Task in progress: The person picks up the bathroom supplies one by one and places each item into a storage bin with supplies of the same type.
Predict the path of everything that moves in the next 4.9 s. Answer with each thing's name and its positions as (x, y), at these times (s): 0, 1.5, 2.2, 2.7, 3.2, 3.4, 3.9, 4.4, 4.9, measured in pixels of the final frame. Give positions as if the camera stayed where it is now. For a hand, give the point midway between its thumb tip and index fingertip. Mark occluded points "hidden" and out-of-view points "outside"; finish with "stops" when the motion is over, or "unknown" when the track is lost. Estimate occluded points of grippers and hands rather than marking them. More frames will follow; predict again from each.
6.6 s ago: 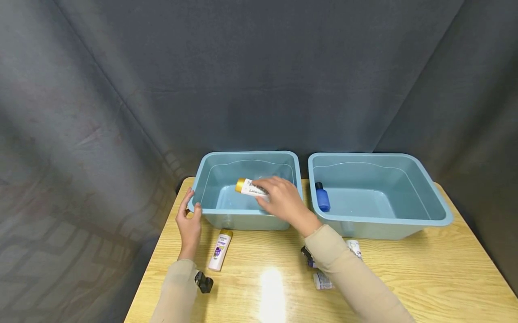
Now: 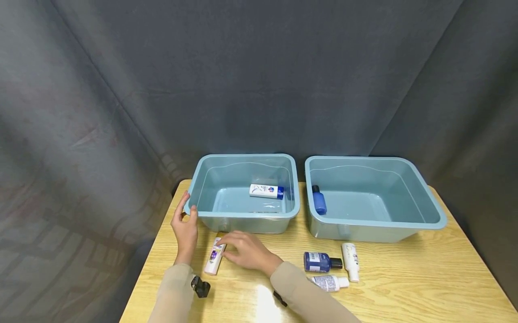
white bottle with gold cap and purple label: (216, 254) (216, 257) (217, 256) (219, 256) (219, 256) (220, 255) (226, 252) (230, 250) (231, 251)

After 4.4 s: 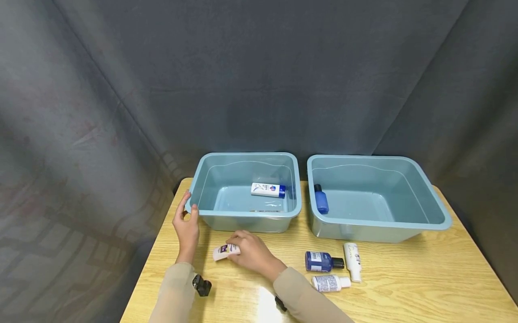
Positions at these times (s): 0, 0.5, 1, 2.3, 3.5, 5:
white bottle with gold cap and purple label: (231, 249) (232, 250) (233, 251) (245, 241) (248, 217) (252, 198)
right hand: (228, 253) (230, 254) (230, 254) (246, 245) (250, 220) (252, 199)

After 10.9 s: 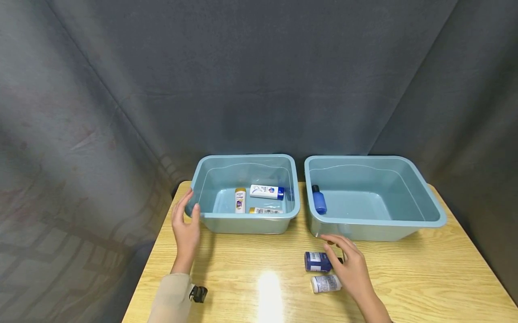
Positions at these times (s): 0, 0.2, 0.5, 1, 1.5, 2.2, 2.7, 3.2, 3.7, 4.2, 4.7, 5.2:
left hand: (196, 200) (203, 200) (216, 200) (233, 201) (251, 199) (279, 201) (299, 200) (314, 200) (324, 202) (326, 205) stops
right hand: (328, 245) (332, 246) (339, 248) (350, 248) (361, 249) (378, 249) (383, 249) (391, 249) (389, 250) (376, 254) (362, 263) (347, 270)

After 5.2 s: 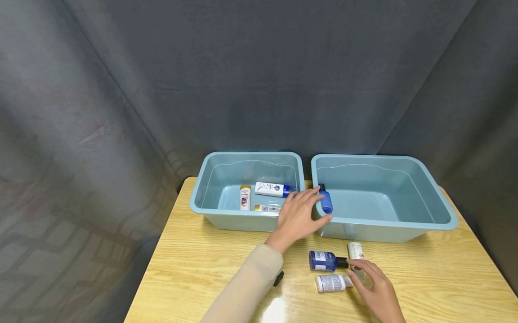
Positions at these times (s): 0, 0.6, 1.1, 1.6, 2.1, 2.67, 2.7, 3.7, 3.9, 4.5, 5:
white bottle with blue printed label: (335, 283) (335, 283) (334, 283) (335, 281) (334, 281) (338, 280) (339, 280) (349, 276) (353, 274) (360, 265) (371, 251)
right hand: (353, 271) (337, 280) (334, 284) (334, 287) (336, 286) (340, 285) (341, 285) (351, 280) (355, 279) (362, 269) (373, 255)

